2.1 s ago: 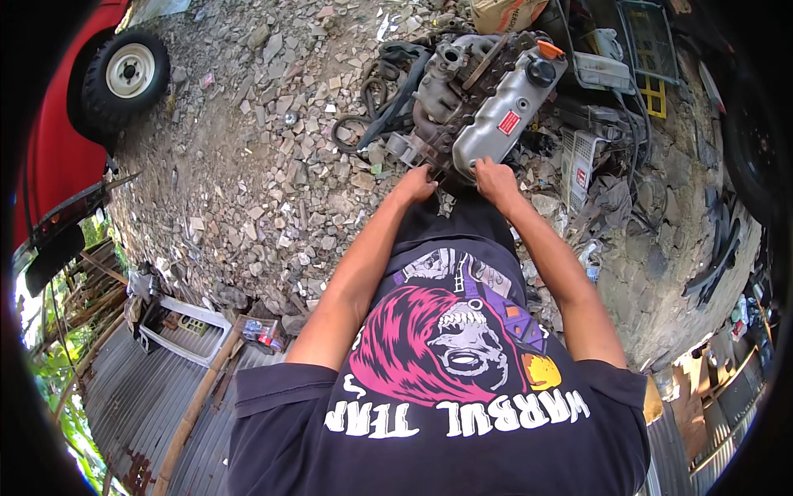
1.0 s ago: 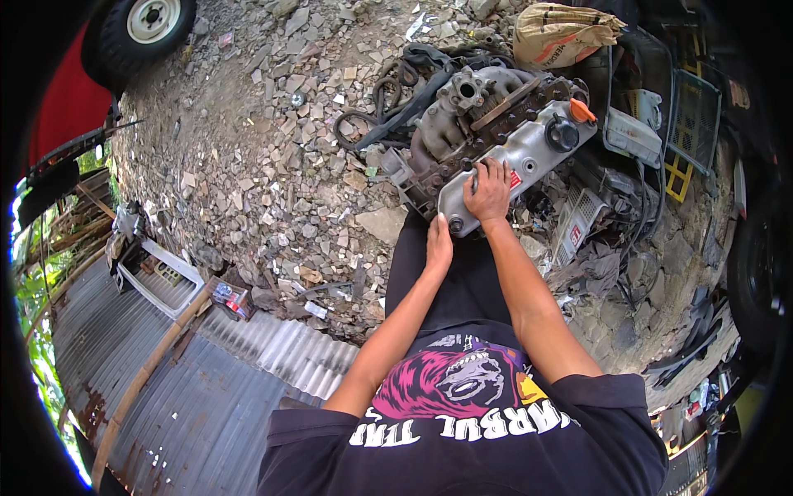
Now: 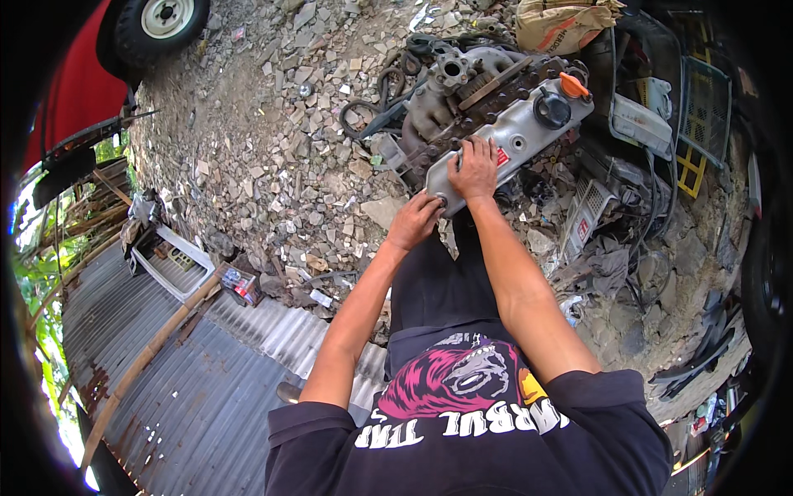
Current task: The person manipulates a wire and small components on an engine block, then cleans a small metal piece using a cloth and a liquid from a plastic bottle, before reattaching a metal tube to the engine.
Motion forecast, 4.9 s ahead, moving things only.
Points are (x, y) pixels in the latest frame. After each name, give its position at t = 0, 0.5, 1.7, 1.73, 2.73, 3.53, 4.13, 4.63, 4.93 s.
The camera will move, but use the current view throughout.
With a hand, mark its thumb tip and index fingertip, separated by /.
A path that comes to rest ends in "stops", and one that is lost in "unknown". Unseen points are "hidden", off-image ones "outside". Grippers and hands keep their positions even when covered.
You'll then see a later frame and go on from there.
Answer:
left hand: (441, 211)/(440, 202) (440, 213)/(443, 202) (523, 155)/(494, 126) (523, 156)/(494, 126) (517, 155)/(491, 127) (518, 155)/(491, 126) (518, 154)/(492, 126) (524, 152)/(495, 123) (522, 168)/(500, 120)
right hand: (456, 156)/(463, 141) (456, 155)/(465, 142) (591, 117)/(598, 109) (591, 113)/(597, 105) (585, 104)/(588, 94) (588, 104)/(587, 95) (583, 99)/(591, 98) (529, 163)/(513, 165) (518, 172)/(502, 174)

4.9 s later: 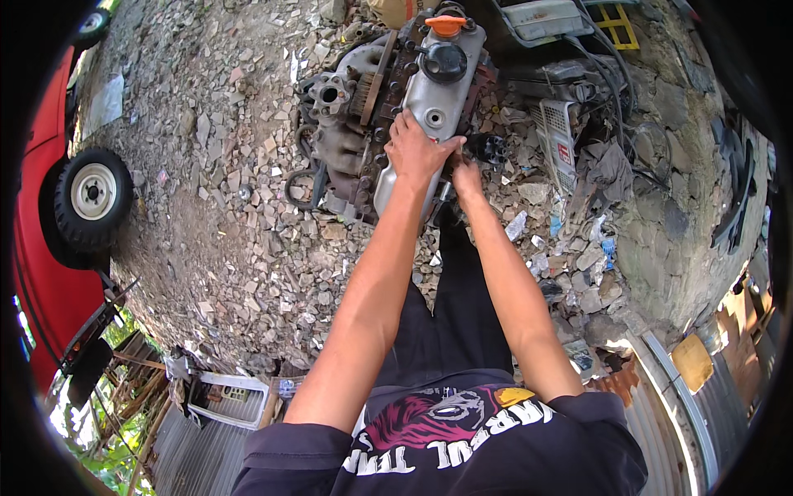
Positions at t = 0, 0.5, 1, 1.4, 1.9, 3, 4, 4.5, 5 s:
left hand: (456, 139)/(403, 111) (442, 163)/(395, 113) (436, 190)/(387, 139) (431, 192)/(383, 147) (422, 213)/(367, 179) (432, 188)/(369, 171) (430, 175)/(359, 154) stops
right hand: (458, 146)/(447, 158) (490, 231)/(479, 233) (473, 197)/(463, 200) (499, 191)/(492, 199) (493, 185)/(495, 193) (431, 221)/(428, 232) (420, 221)/(414, 220) (427, 221)/(422, 218) (427, 217)/(414, 217)

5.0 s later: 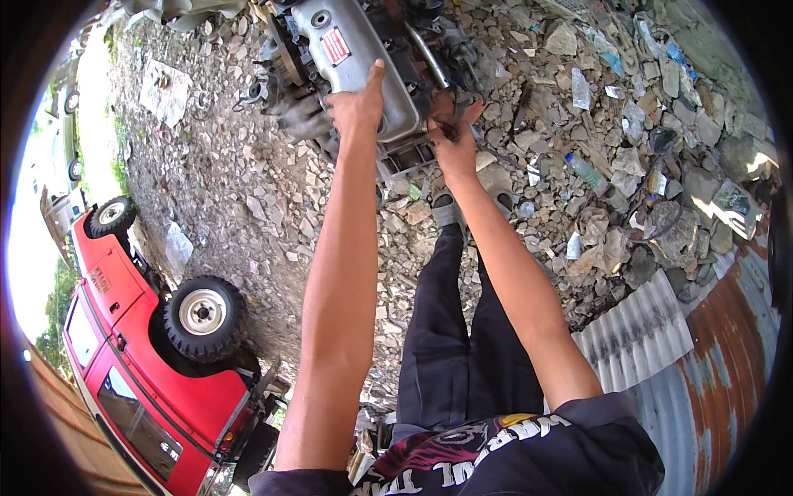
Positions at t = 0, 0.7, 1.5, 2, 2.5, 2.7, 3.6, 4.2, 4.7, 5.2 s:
small banjo bolt: hidden hidden hidden hidden (437, 108) (430, 114) (423, 101) (420, 105) (417, 102) (414, 103)
left hand: (381, 67)/(325, 105) (375, 72)/(328, 106) (375, 67)/(328, 102) (387, 68)/(327, 97) (359, 126)/(346, 111) (427, 163)/(409, 143) (409, 121)/(403, 111) (426, 131)/(417, 131) (446, 111)/(444, 107) (443, 105)/(446, 101)
right hand: (435, 113)/(430, 127) (428, 119)/(430, 134) (426, 120)/(431, 126) (435, 122)/(436, 133) (440, 118)/(437, 121) (437, 119)/(436, 112) (430, 104)/(434, 100) (426, 110)/(426, 99) (422, 107)/(423, 92) (419, 109)/(422, 92)

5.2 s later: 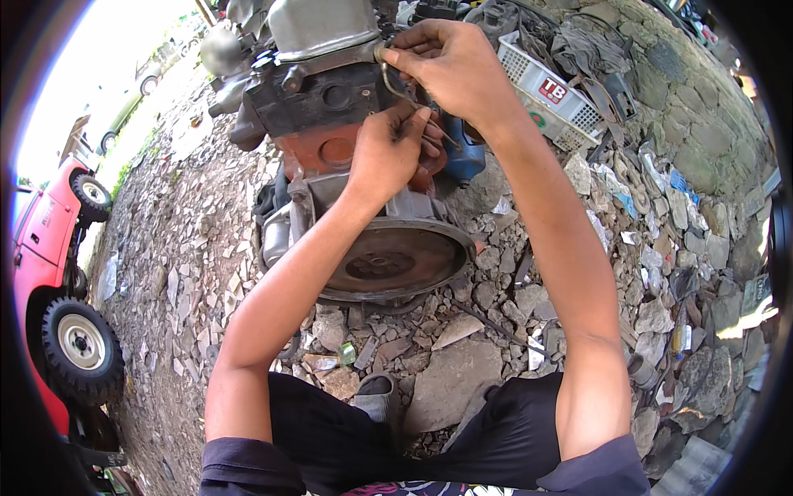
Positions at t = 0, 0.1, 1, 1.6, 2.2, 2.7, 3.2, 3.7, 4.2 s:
left hand: (427, 113)/(433, 124) (426, 113)/(433, 126) (428, 111)/(430, 118) (428, 113)/(429, 121) (429, 114)/(429, 123) (433, 117)/(430, 126) (432, 116)/(431, 123) (422, 107)/(428, 104) (419, 104)/(427, 116)

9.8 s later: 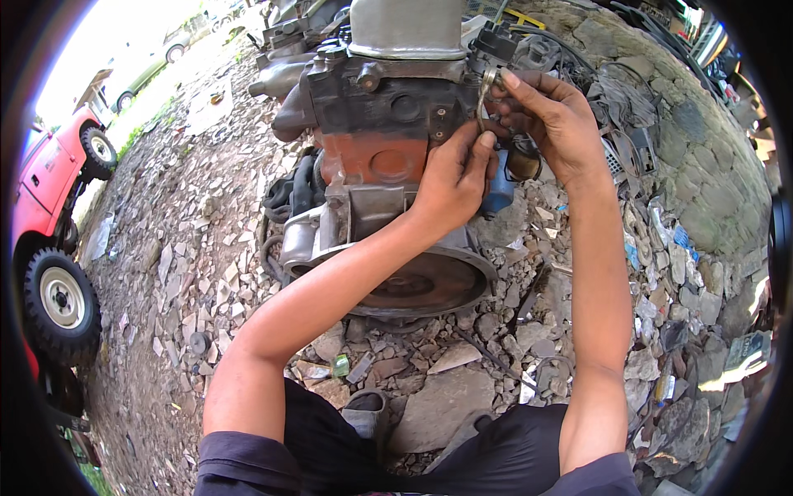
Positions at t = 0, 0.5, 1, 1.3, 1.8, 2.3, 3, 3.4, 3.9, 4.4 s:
thin bent metal tube: (484, 128) (537, 123) (544, 240) (521, 328) (527, 366) (520, 363) (497, 339) (491, 340) (494, 345) (499, 336)
small banjo bolt: (496, 77) (561, 79) (580, 212) (535, 319) (528, 358) (570, 378) (523, 356) (517, 364) (535, 365) (524, 368)
left hand: (491, 136)/(499, 139) (544, 126)/(556, 137) (559, 190)/(568, 207) (535, 309)/(529, 313) (516, 357)/(517, 352) (495, 350)/(497, 341) (513, 361)/(516, 355) (510, 346)/(511, 343) (512, 358)/(515, 348) (520, 370)/(527, 360)
right hand: (511, 78)/(504, 81) (566, 86)/(561, 79) (579, 225)/(589, 211) (529, 325)/(544, 318) (520, 366)/(536, 362) (572, 370)/(562, 376) (527, 362)/(523, 352) (521, 368)/(520, 362) (539, 368)/(533, 361) (529, 369)/(523, 360)

